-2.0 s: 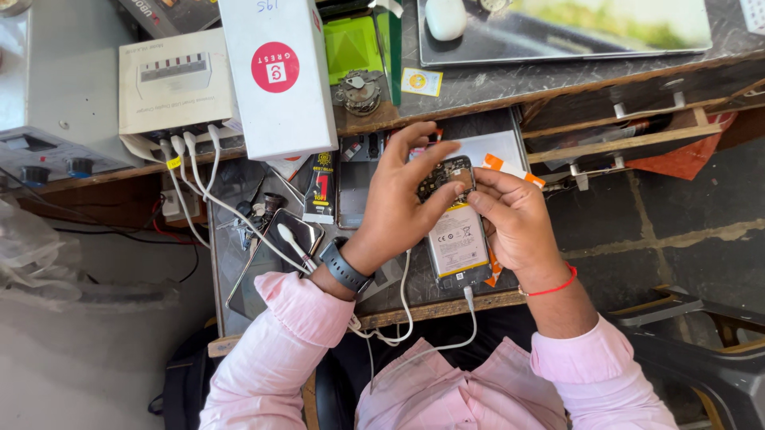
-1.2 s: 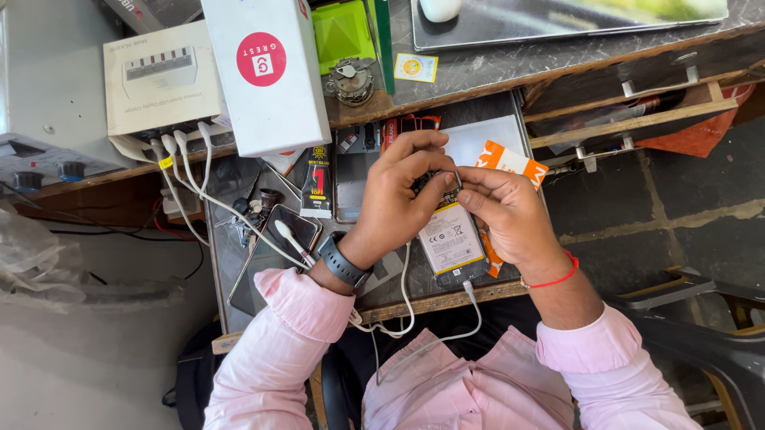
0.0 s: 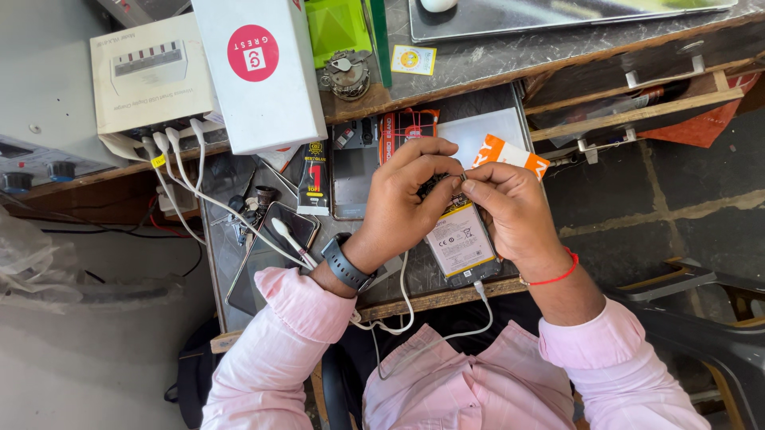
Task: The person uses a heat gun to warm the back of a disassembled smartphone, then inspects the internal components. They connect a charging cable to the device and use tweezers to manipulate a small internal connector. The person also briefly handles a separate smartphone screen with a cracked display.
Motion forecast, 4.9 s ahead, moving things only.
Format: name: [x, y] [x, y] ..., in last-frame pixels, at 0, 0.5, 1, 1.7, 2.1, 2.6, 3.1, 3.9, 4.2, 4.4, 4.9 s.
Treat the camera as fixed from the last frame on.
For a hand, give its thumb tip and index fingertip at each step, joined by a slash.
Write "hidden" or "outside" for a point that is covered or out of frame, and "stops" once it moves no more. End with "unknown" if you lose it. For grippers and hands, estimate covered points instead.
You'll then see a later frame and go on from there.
left hand: [453, 181]/[455, 168] [449, 177]/[458, 158] [453, 179]/[460, 165] [455, 178]/[453, 162] [454, 188]/[452, 162] [444, 184]/[442, 147] [233, 327]/[227, 305] [310, 263]/[304, 246] [451, 172]/[449, 147] [443, 168]/[450, 155] [437, 193]/[464, 176]
right hand: [471, 185]/[461, 179] [470, 185]/[463, 186] [468, 188]/[464, 187] [471, 190]/[465, 188] [467, 183]/[463, 186] [471, 181]/[467, 183] [472, 187]/[469, 189] [480, 182]/[476, 183] [472, 181]/[466, 183] stops

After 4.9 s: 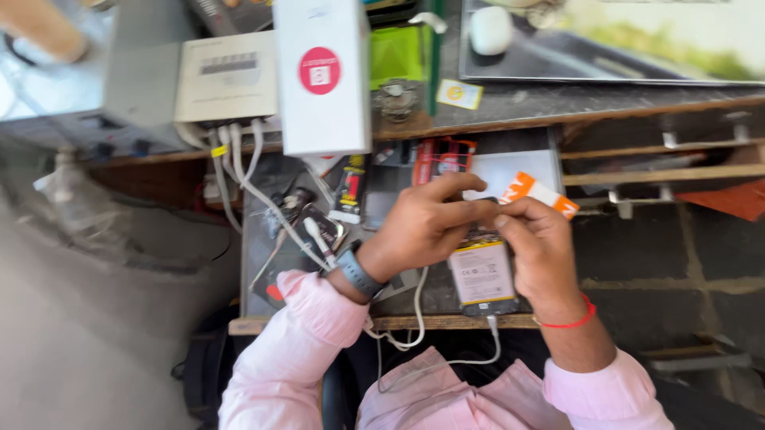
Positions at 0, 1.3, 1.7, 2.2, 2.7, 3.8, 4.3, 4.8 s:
left hand: [467, 220]/[495, 208] [470, 212]/[483, 200] [468, 220]/[485, 213] [466, 219]/[487, 210] [470, 227]/[487, 214] [483, 218]/[483, 199] [480, 218]/[480, 197] [484, 220]/[480, 193]
right hand: [504, 220]/[499, 214] [495, 222]/[490, 218] [494, 223]/[491, 220] [498, 221]/[492, 218] [498, 220]/[493, 218] [494, 229]/[492, 230] [493, 229]/[491, 230] [489, 228]/[485, 229]

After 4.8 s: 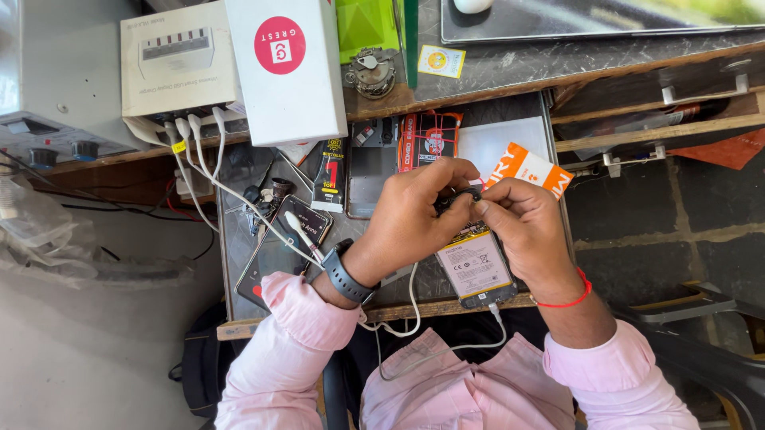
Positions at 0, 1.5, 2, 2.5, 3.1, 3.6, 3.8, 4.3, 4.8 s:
opened smartphone with exposed battery and circuit board: [471, 248] [477, 228] [476, 233] [469, 229] [470, 231] [463, 235] [462, 235] stops
left hand: [476, 202]/[469, 173] [480, 205]/[481, 170] [478, 206]/[479, 174] [471, 198]/[471, 168] [469, 199]/[461, 152] [461, 199]/[486, 176] [462, 202]/[487, 179] [465, 203]/[490, 182] [473, 203]/[484, 162]
right hand: [481, 207]/[477, 208] [525, 178]/[510, 169] [523, 180]/[506, 167] [519, 191]/[496, 169] [505, 191]/[495, 176] [495, 199]/[485, 180] [495, 200]/[484, 181] [499, 194]/[487, 182] [501, 195]/[490, 188]

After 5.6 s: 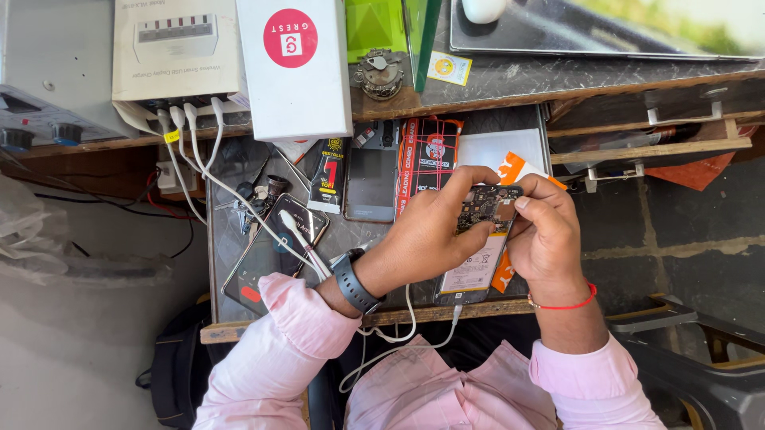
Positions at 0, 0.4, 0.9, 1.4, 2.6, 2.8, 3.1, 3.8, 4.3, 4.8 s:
opened smartphone with exposed battery and circuit board: [478, 242] [477, 248] [478, 248] [479, 246] [466, 205] [472, 195] [471, 195] [473, 202] [476, 211] [477, 213]
left hand: [488, 227]/[489, 174] [490, 235]/[497, 182] [491, 236]/[498, 185] [491, 233]/[498, 181] [470, 191]/[456, 132] [475, 196]/[466, 143] [472, 197]/[464, 142] [477, 202]/[466, 138] [480, 214]/[475, 150] [481, 215]/[476, 152]
right hand: [525, 202]/[515, 204] [526, 208]/[512, 196] [523, 207]/[513, 203] [528, 207]/[513, 205] [500, 210]/[493, 165] [511, 201]/[501, 156] [506, 201]/[497, 156] [506, 198]/[500, 156] [518, 192]/[523, 147] [525, 191]/[524, 154]

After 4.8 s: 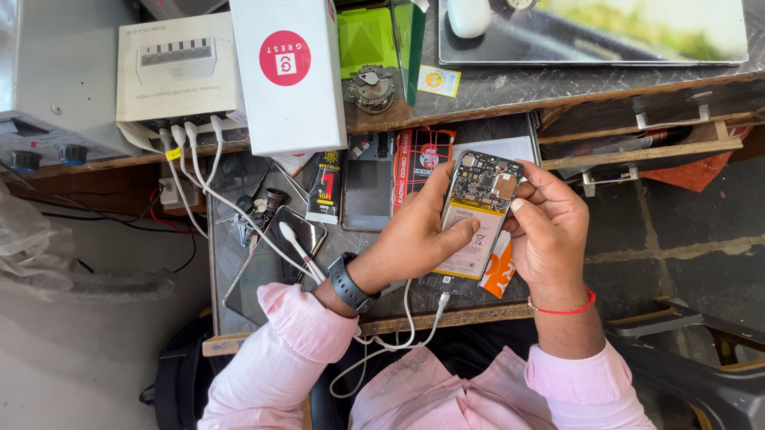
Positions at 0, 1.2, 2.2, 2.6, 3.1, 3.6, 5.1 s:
opened smartphone with exposed battery and circuit board: [471, 222] [470, 220] [472, 217] [465, 231] [454, 230] [466, 232] [458, 270]
left hand: [474, 225]/[468, 164] [462, 200]/[453, 157] [465, 203]/[452, 157] [461, 205]/[456, 157] [453, 195]/[449, 159] [458, 200]/[458, 179] [441, 233]/[449, 220]
right hand: [517, 199]/[515, 163] [492, 205]/[499, 182] [499, 208]/[494, 186] [519, 202]/[490, 182] [498, 220]/[471, 192] [480, 229]/[464, 196] [452, 264]/[438, 248]

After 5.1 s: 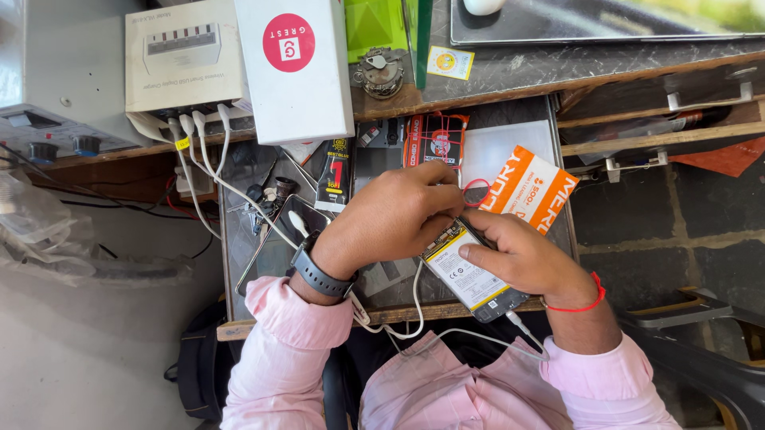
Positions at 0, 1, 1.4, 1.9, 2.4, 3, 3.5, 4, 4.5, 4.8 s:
opened smartphone with exposed battery and circuit board: [466, 260] [456, 262] [453, 255] [452, 256] [454, 255] [456, 252] [477, 241] [474, 251] stops
left hand: [447, 223]/[456, 209] [440, 224]/[446, 208] [430, 225]/[425, 218] [429, 228]/[423, 222] [431, 227]/[429, 219] [434, 226]/[435, 210] [470, 197]/[467, 154] [462, 205]/[470, 185] [464, 212]/[469, 194] [465, 208]/[466, 185]
right hand: [461, 254]/[447, 238] [464, 246]/[446, 218] [466, 229]/[448, 203] [461, 232]/[447, 215] [461, 228]/[445, 206] [466, 226]/[449, 200] [487, 224]/[464, 193] [492, 222]/[461, 218] [475, 221]/[458, 223] [471, 219]/[463, 207]

